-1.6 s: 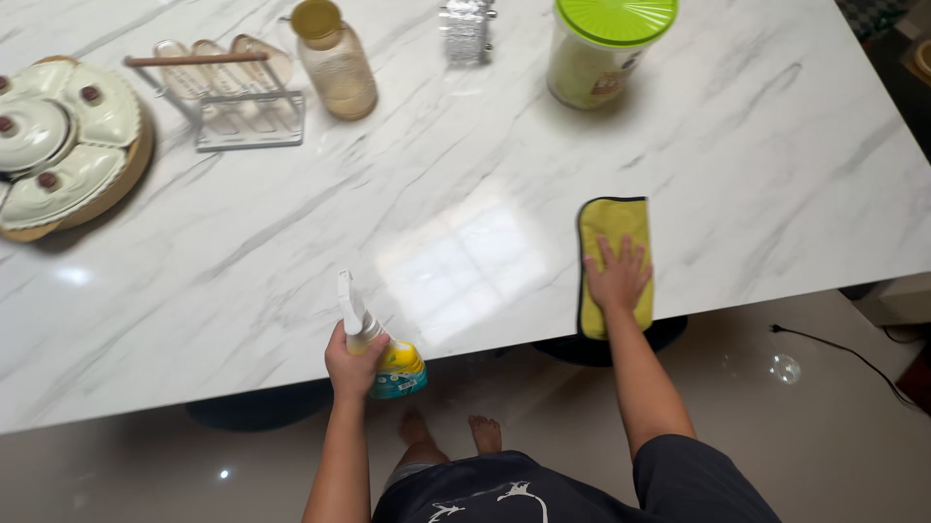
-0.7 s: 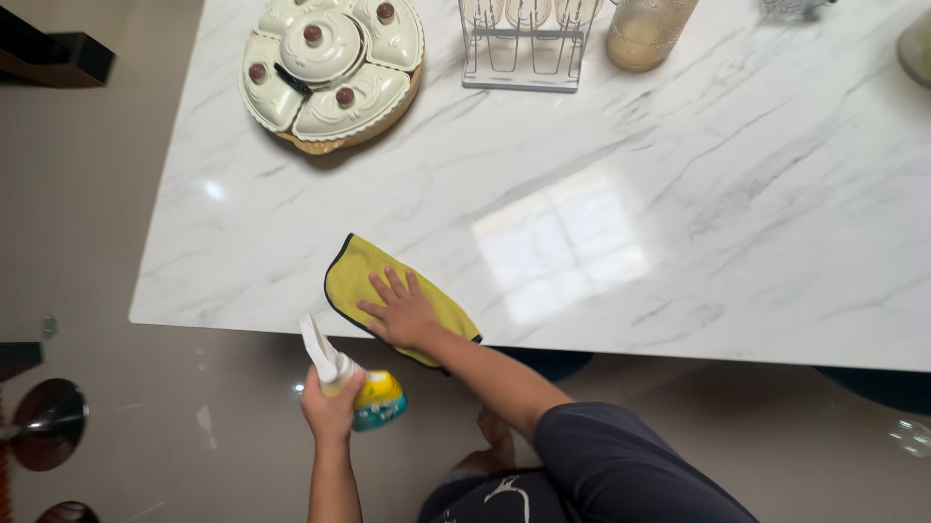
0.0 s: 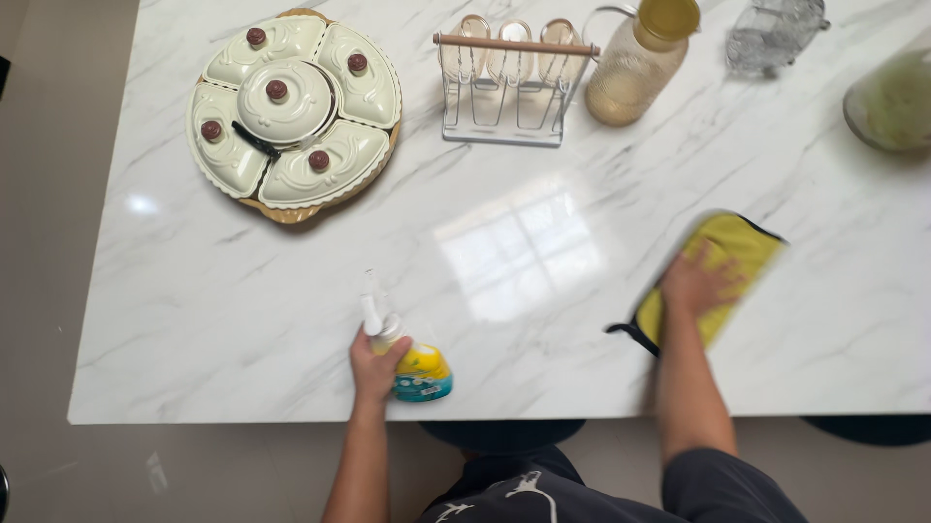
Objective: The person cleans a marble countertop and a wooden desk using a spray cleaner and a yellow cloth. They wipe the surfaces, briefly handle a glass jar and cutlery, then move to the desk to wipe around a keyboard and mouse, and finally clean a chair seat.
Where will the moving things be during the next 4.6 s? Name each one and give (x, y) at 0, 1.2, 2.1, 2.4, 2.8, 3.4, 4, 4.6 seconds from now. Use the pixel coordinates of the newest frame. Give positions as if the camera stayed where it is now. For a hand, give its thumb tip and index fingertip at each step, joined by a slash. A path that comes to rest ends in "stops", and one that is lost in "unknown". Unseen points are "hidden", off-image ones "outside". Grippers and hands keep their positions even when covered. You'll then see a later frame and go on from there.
yellow and teal spray bottle: (410, 363) (408, 285) (297, 432) (280, 451) outside outside outside outside
yellow cloth with black trim: (707, 280) (777, 375) (447, 301) (563, 235) (276, 415) (308, 403) (126, 286) (86, 155)
left hand: (408, 338)/(393, 319) (408, 262)/(402, 244) (273, 406)/(255, 395) (257, 433)/(240, 417) outside/(40, 520) outside outside outside
right hand: (679, 251)/(709, 240) (764, 345)/(799, 349) (422, 310)/(408, 289) (528, 228)/(548, 202) (239, 439)/(241, 398) (280, 405)/(301, 372) (94, 274)/(120, 245) (63, 139)/(91, 122)

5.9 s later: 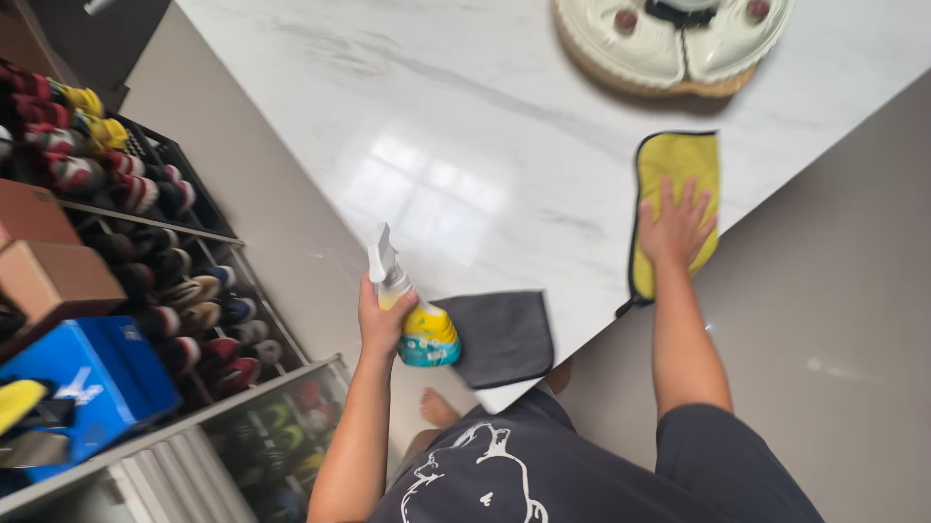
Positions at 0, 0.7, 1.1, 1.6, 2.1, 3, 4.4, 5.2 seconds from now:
yellow and teal spray bottle: (417, 320) (239, 239) (192, 92) outside outside outside stops
yellow cloth with black trim: (675, 215) (400, 72) (275, 72) (469, 68) outside outside stops
left hand: (411, 293)/(387, 267) (227, 222)/(213, 208) (171, 70)/(158, 62) outside outside outside outside outside
right hand: (644, 205)/(668, 179) (366, 68)/(383, 36) (246, 95)/(238, 61) (480, 46)/(513, 52) outside outside outside outside

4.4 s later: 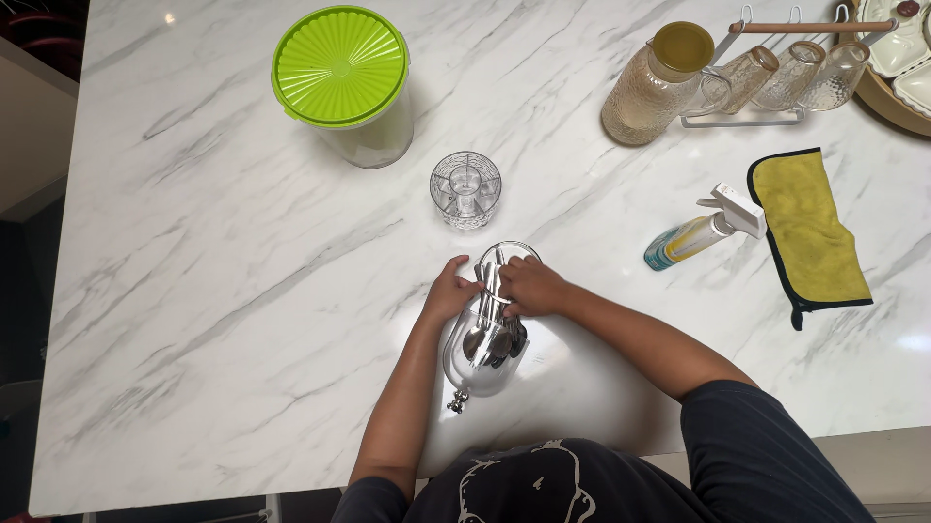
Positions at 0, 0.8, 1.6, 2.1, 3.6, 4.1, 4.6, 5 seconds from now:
clear cutlery holder base: (465, 190) (465, 190) (469, 204) (467, 203) (466, 201) (472, 203) (481, 205) (483, 205)
chrome ring: (509, 272) (470, 181) (469, 197) (467, 197) (465, 195) (471, 197) (482, 197) (480, 195)
bunch of metal spoons and forks: (495, 320) (495, 320) (495, 320) (494, 315) (501, 128) (467, 116) (460, 170) (480, 180)
left hand: (482, 287)/(465, 259) (446, 183)/(433, 171) (433, 176)/(444, 176) (407, 231)/(415, 228) (465, 213)/(428, 167) (480, 232)/(448, 172) (484, 219)/(458, 163) (488, 199)/(468, 152)
right hand: (512, 319)/(510, 302) (488, 153)/(490, 147) (496, 179)/(499, 180) (508, 307)/(470, 305) (471, 151)/(479, 148) (444, 141)/(454, 145) (442, 205)/(461, 172) (482, 222)/(480, 167)

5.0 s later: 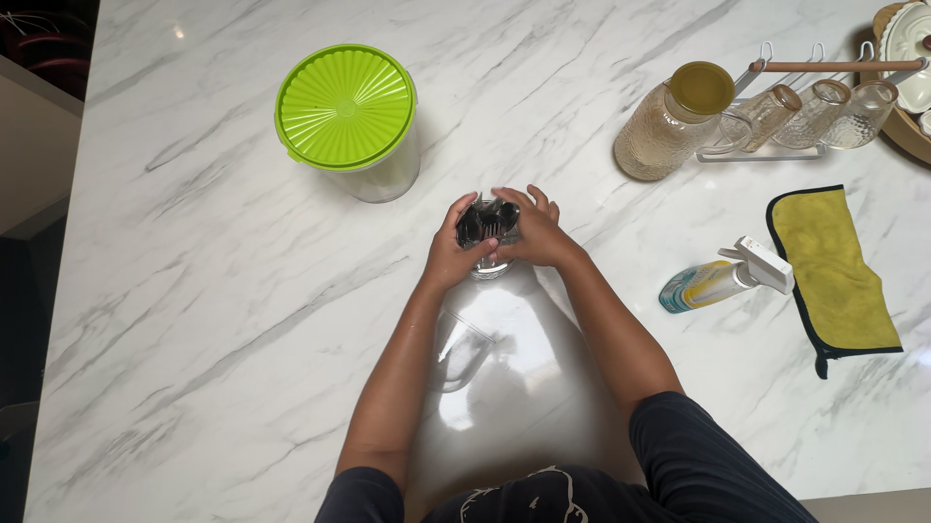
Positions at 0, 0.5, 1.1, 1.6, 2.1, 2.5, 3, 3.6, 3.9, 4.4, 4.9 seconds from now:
clear cutlery holder base: (490, 247) (486, 240) (486, 240) (486, 240) (486, 240) (486, 240) (486, 240) (487, 236) (487, 240) (485, 236) (514, 195)
chrome ring: (488, 238) (485, 236) (485, 236) (485, 236) (485, 236) (485, 236) (485, 236) (485, 236) (485, 236) (486, 233) (518, 187)
bunch of metal spoons and forks: (487, 224) (479, 221) (479, 221) (479, 221) (479, 221) (479, 221) (479, 221) (479, 221) (479, 221) (486, 214) (523, 164)
clear dome lid with metal knob: (463, 350) (463, 350) (365, 350) (491, 211) (480, 225) (474, 217) (489, 218) (475, 214) (488, 217) (486, 215) (525, 160)
left hand: (496, 244)/(475, 194) (457, 277)/(419, 217) (429, 351)/(340, 328) (490, 269)/(434, 211) (488, 282)/(438, 229) (496, 267)/(418, 216) (456, 287)/(413, 194) (506, 246)/(450, 201) (475, 292)/(417, 210) (507, 263)/(450, 208) (543, 214)/(474, 176)
right hand: (490, 265)/(487, 207) (476, 319)/(490, 276) (427, 316)/(428, 279) (496, 275)/(524, 157) (490, 290)/(514, 196) (503, 271)/(493, 171) (503, 280)/(526, 178) (502, 266)/(498, 166) (501, 269)/(515, 178) (499, 265)/(516, 175) (529, 247)/(576, 200)

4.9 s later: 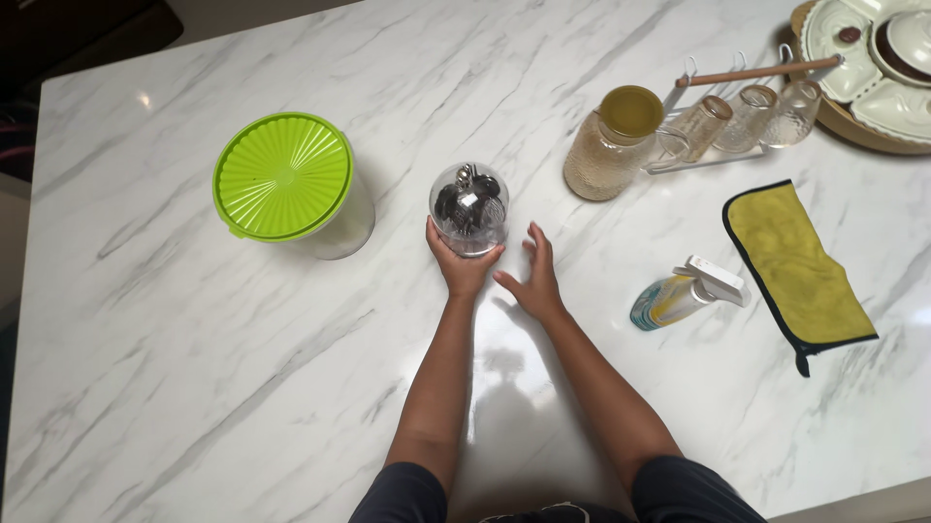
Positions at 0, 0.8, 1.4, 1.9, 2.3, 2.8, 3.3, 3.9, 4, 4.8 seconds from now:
yellow and teal spray bottle: (676, 298) (664, 310) (471, 452) (546, 419) (542, 483) (832, 419) outside outside outside outside
yellow cloth with black trim: (797, 267) (804, 264) (506, 435) outside (567, 517) outside (928, 348) outside stops
left hand: (501, 246)/(427, 217) (672, 321)/(654, 294) (481, 458)/(449, 447) (548, 429)/(527, 412) (539, 488)/(518, 472) (809, 421)/(792, 396) outside outside outside outside
right hand: (493, 281)/(532, 227) (745, 273)/(753, 240) (502, 482)/(469, 470) (912, 336)/outside outside/(528, 514) outside (910, 366)/(897, 329) outside outside outside

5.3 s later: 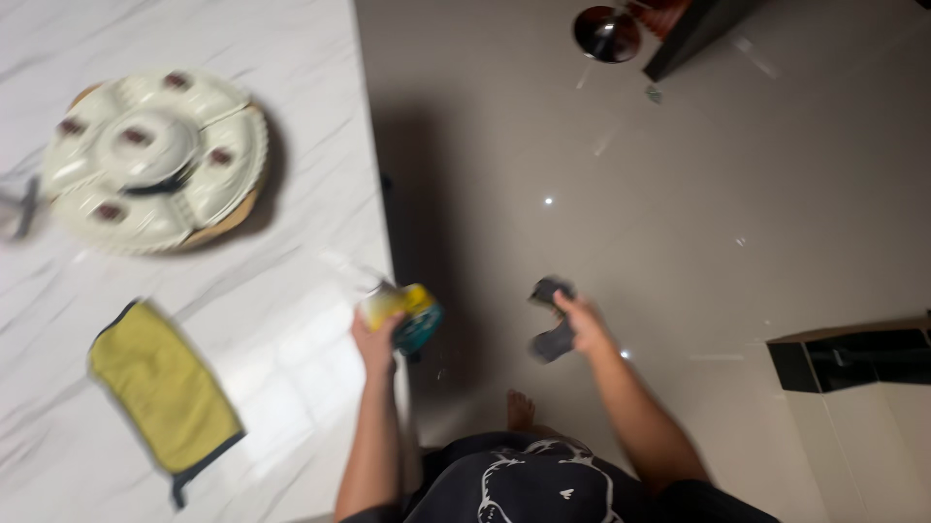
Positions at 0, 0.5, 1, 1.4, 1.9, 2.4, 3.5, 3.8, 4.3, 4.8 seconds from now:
yellow and teal spray bottle: (399, 309) (458, 185) outside outside outside outside outside outside outside outside
dark gray cloth: (553, 318) (555, 146) outside outside outside outside hidden hidden outside outside
left hand: (397, 312)/(382, 295) (458, 198)/(452, 171) outside outside outside outside outside outside outside outside
right hand: (551, 286)/(548, 293) (563, 147)/(567, 143) outside outside outside outside outside outside outside outside

